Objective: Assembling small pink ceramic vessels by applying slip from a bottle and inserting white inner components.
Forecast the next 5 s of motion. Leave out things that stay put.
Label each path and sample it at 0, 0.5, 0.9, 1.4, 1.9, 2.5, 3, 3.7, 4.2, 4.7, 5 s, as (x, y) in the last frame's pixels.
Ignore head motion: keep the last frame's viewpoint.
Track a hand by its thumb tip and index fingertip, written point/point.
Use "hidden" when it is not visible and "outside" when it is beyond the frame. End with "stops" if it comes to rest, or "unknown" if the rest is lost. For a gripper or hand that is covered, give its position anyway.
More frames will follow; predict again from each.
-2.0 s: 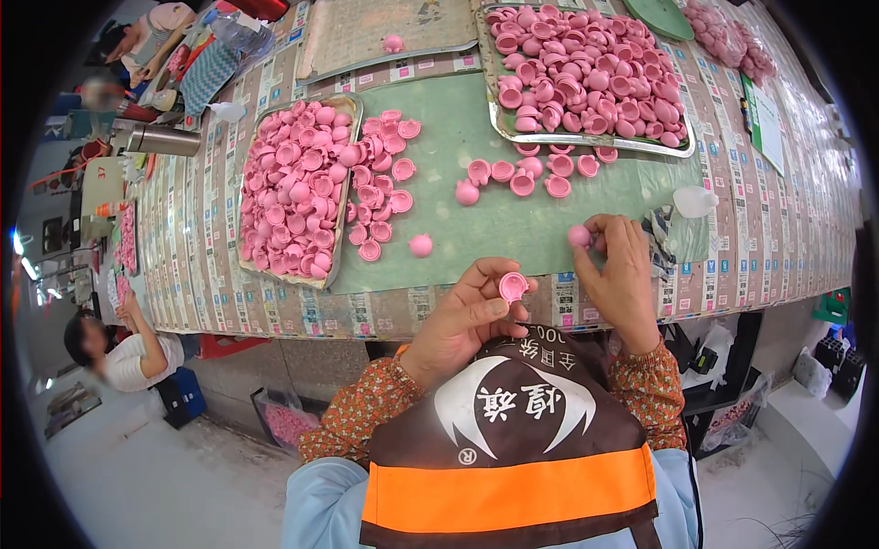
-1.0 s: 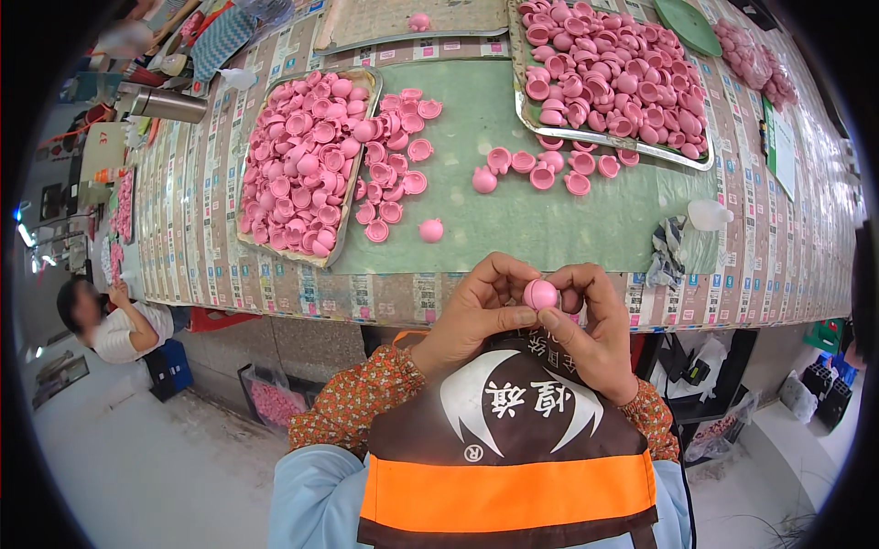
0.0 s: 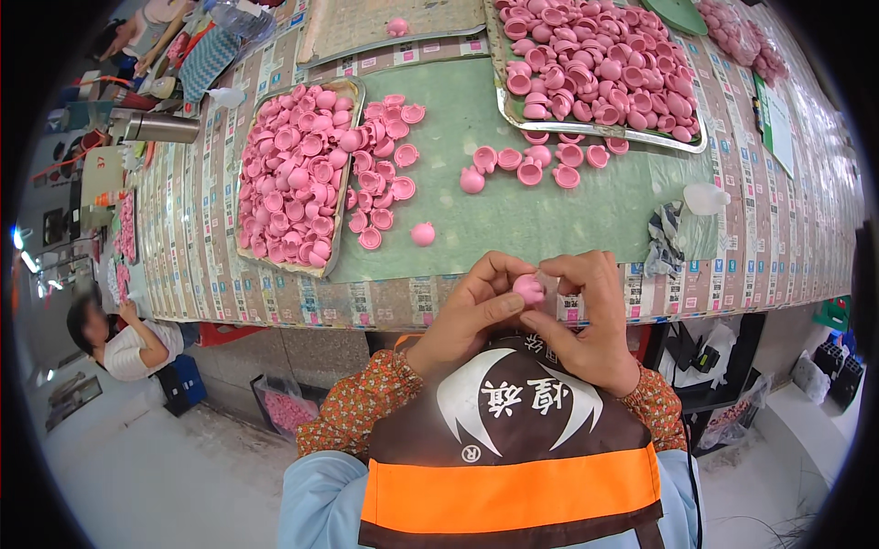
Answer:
pink hollow half shell: (527, 290) (522, 297) (523, 306) (526, 312) (544, 296) (521, 298) (503, 281) (510, 290) (508, 286) (516, 295) (519, 302)
pink domed half shell: (532, 290) (527, 299) (528, 307) (530, 313) (548, 294) (525, 298) (505, 280) (513, 289) (511, 284) (520, 295) (523, 303)
left hand: (522, 301)/(529, 273) (519, 314)/(516, 279) (517, 316)/(514, 294) (520, 323)/(516, 295) (520, 316)/(516, 284) (527, 314)/(521, 276) (475, 265)/(521, 274) (488, 270)/(528, 286) (489, 268)/(525, 287) (514, 299)/(507, 283) (519, 306)/(514, 286)
right hand: (535, 312)/(546, 276) (531, 314)/(535, 282) (526, 324)/(533, 291) (533, 324)/(535, 297) (538, 314)/(543, 285) (527, 314)/(539, 284) (521, 313)/(541, 266) (523, 301)/(528, 284) (528, 304)/(544, 273) (521, 312)/(532, 288) (524, 316)/(534, 298)

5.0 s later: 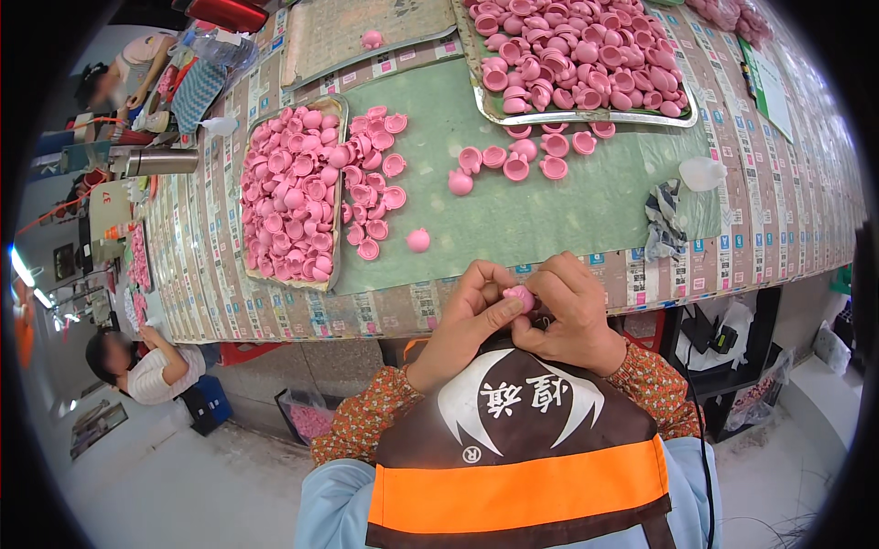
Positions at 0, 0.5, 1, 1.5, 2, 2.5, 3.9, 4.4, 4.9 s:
pink hollow half shell: (518, 299) (536, 278) (531, 281) (534, 293) (533, 293) (531, 297) (530, 312) (521, 273) (520, 290)
pink domed half shell: (522, 299) (540, 277) (534, 280) (537, 291) (535, 291) (534, 296) (532, 312) (524, 273) (522, 290)
grey and black striped rag: (663, 220) (663, 220) (663, 220) (663, 220) (663, 220) (664, 211) (544, 270) (628, 204) (628, 204)
left hand: (517, 303)/(512, 283) (517, 304)/(508, 255) (535, 301)/(530, 259) (536, 309)/(533, 270) (534, 311)/(533, 274) (528, 311)/(531, 281) (538, 328)/(531, 292) (510, 285)/(532, 255) (508, 291)/(534, 280)
right hand: (525, 312)/(532, 293) (537, 291)/(545, 281) (551, 282)/(526, 288) (555, 292)/(530, 283) (557, 300)/(536, 276) (660, 230)/(665, 208) (553, 307)/(553, 294) (542, 296)/(551, 250) (527, 305)/(532, 265)

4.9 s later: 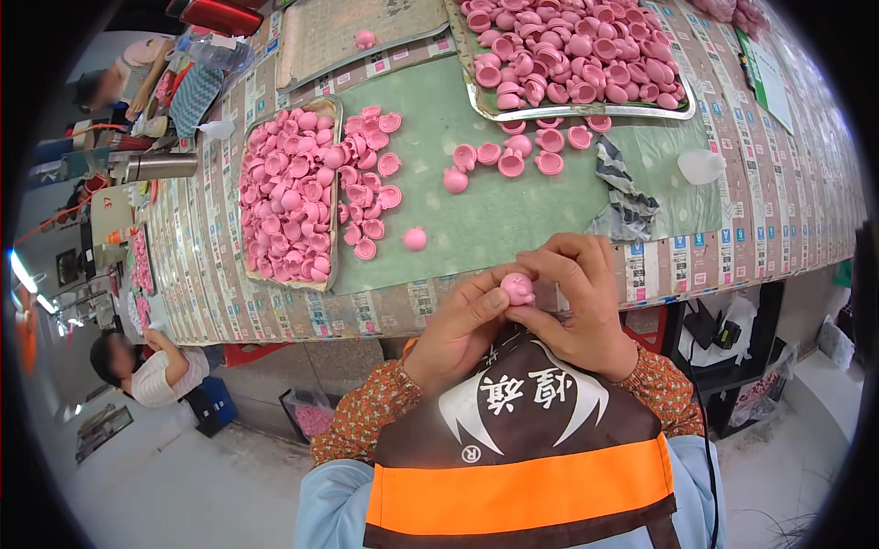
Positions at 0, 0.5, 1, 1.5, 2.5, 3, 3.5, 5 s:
pink hollow half shell: (516, 288) (521, 294) (516, 289) (517, 297) (517, 295) (519, 295) (518, 295) (522, 309)
pink domed half shell: (519, 288) (525, 294) (518, 289) (520, 297) (520, 295) (522, 295) (520, 295) (524, 309)
left hand: (505, 290)/(532, 277) (506, 296)/(534, 277) (500, 296)/(535, 277) (505, 298)/(537, 285) (506, 297)/(539, 281) (506, 297)/(539, 281) (506, 298)/(537, 280) (511, 301)/(531, 300)
right hand: (524, 303)/(528, 262) (524, 310)/(531, 274) (522, 300)/(518, 259) (523, 314)/(521, 272) (526, 308)/(524, 275) (525, 307)/(526, 276) (526, 308)/(525, 276) (521, 321)/(529, 290)

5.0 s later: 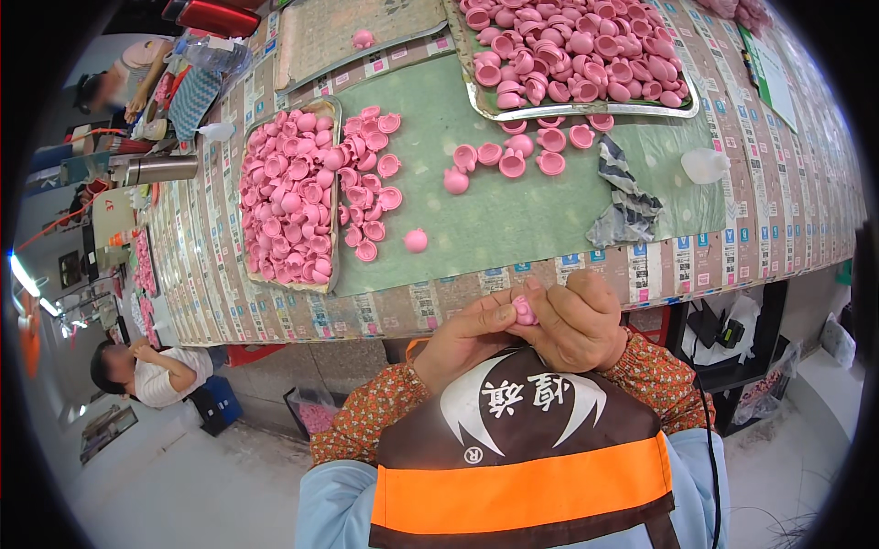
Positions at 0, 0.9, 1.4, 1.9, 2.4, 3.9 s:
pink hollow half shell: (523, 310) (524, 305) (515, 283) (527, 273) (522, 285) (515, 299)
pink domed half shell: (526, 310) (528, 305) (517, 282) (530, 271) (524, 284) (518, 297)
left hand: (512, 302)/(532, 301) (509, 302)/(538, 289) (535, 306)/(506, 267) (529, 310)/(511, 266) (513, 304)/(506, 271) (513, 291)/(489, 288)
right hand: (523, 322)/(531, 292) (523, 314)/(529, 287) (524, 302)/(522, 265) (537, 291)/(518, 255) (530, 308)/(516, 263) (521, 321)/(518, 289)

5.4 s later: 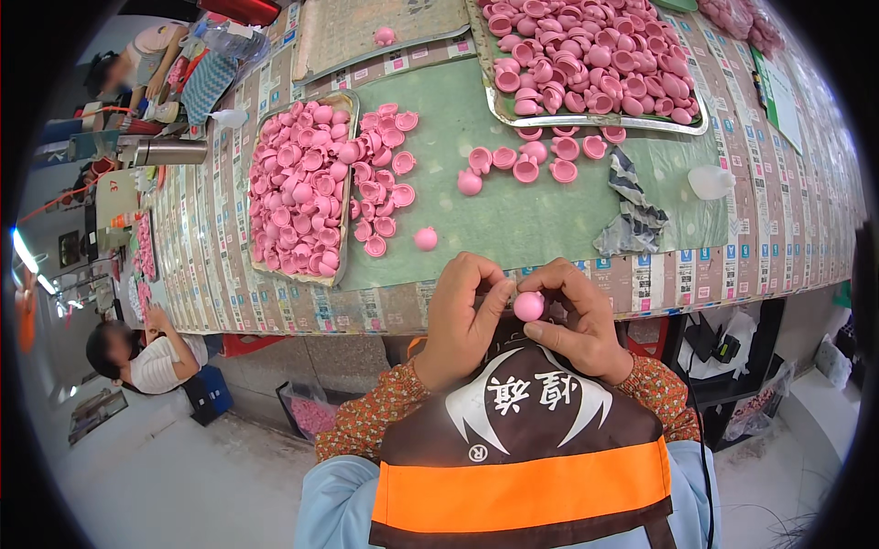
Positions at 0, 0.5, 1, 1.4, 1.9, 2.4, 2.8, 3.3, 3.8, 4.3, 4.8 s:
left hand: (511, 286)/(496, 282) (525, 322)/(527, 281) (525, 328)/(528, 292) (519, 325)/(526, 296) (518, 323)/(523, 298) (516, 328)/(522, 324) (514, 324)/(508, 324) (498, 311)/(483, 296) (511, 313)/(499, 284) (505, 300)/(511, 280) (525, 332)/(519, 293)
right hand: (529, 333)/(527, 292) (548, 320)/(522, 283) (547, 326)/(521, 284) (544, 326)/(519, 286) (539, 327)/(520, 287) (541, 326)/(517, 287) (544, 323)/(517, 287) (552, 305)/(515, 290) (532, 320)/(523, 298) (516, 320)/(527, 274) (530, 325)/(530, 294)

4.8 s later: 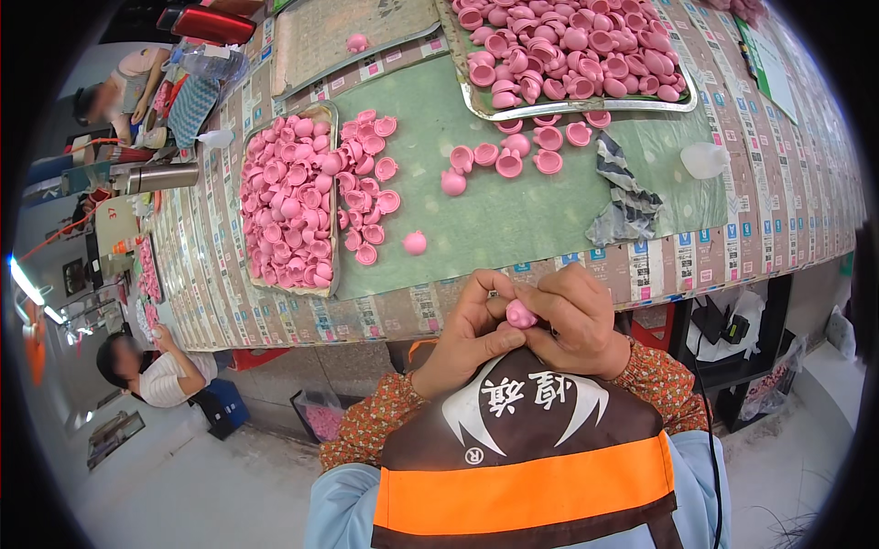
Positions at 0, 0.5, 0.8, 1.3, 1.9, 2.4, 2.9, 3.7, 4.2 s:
pink hollow half shell: (519, 314) (519, 318) (519, 313) (516, 250) (376, 31) (387, 31) stops
pink domed half shell: (522, 314) (522, 318) (521, 313) (519, 248) (375, 30) (387, 29) stops
translucent squeeze bottle: (705, 161) (705, 161) (705, 161) (705, 161) (705, 161) (705, 161) (706, 163) (674, 209) (569, 263)
pink hollow half shell: (385, 126) (385, 126) (385, 126) (385, 126) (385, 126) (385, 126) (385, 126) (448, 187) (530, 269)
left hand: (520, 331)/(512, 292) (524, 335)/(511, 302) (531, 330)/(514, 295) (523, 255)/(514, 236) (382, 38)/(372, 27) (359, 54)/(354, 53) (382, 122)/(381, 113) (470, 217)/(483, 202) (519, 272)/(533, 255)
right hand: (526, 323)/(521, 292) (534, 328)/(525, 301) (537, 323)/(526, 294) (536, 283)/(537, 248) (620, 240)/(621, 219) (729, 217)/(745, 200) (707, 171)/(728, 150) (653, 218)/(674, 181) (537, 279)/(557, 238)

